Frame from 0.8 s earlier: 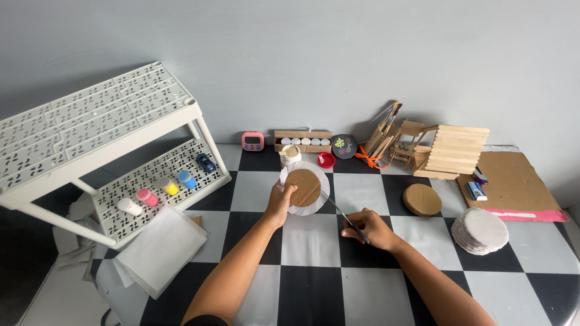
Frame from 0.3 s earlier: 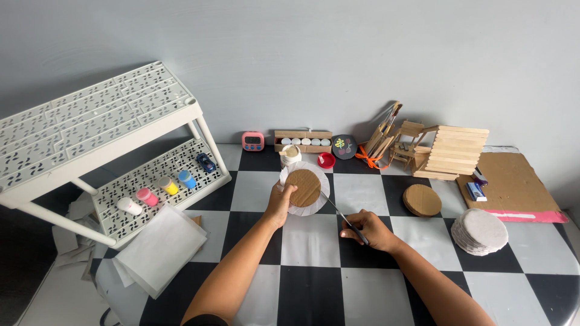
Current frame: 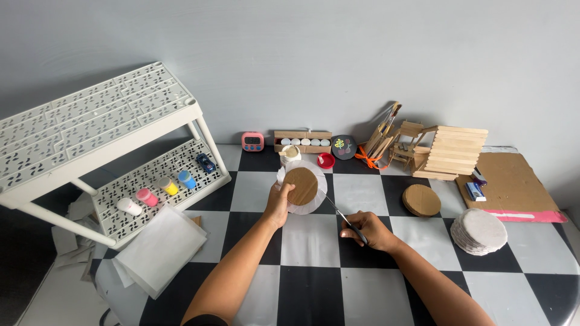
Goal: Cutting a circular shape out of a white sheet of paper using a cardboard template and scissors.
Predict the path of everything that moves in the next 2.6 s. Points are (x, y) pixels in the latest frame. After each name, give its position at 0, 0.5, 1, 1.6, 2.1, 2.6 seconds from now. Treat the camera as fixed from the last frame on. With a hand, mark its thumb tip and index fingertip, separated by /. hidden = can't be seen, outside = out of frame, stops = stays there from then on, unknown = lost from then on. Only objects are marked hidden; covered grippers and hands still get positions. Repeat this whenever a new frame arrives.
cardboard disc with white paper border: (301, 187) (303, 185) (308, 187) (310, 190) (323, 202) (331, 207)
black-handled scissors: (345, 220) (362, 200) (369, 215) (375, 197) (395, 189) (394, 202)
left hand: (296, 185)/(295, 176) (298, 183)/(294, 176) (304, 187)/(302, 181) (305, 188)/(305, 183) (317, 201)/(319, 193) (326, 207)/(322, 191)
right hand: (339, 236)/(340, 234) (355, 219)/(369, 209) (377, 243)/(373, 205) (382, 212)/(378, 203) (377, 199)/(377, 196) (349, 210)/(356, 193)

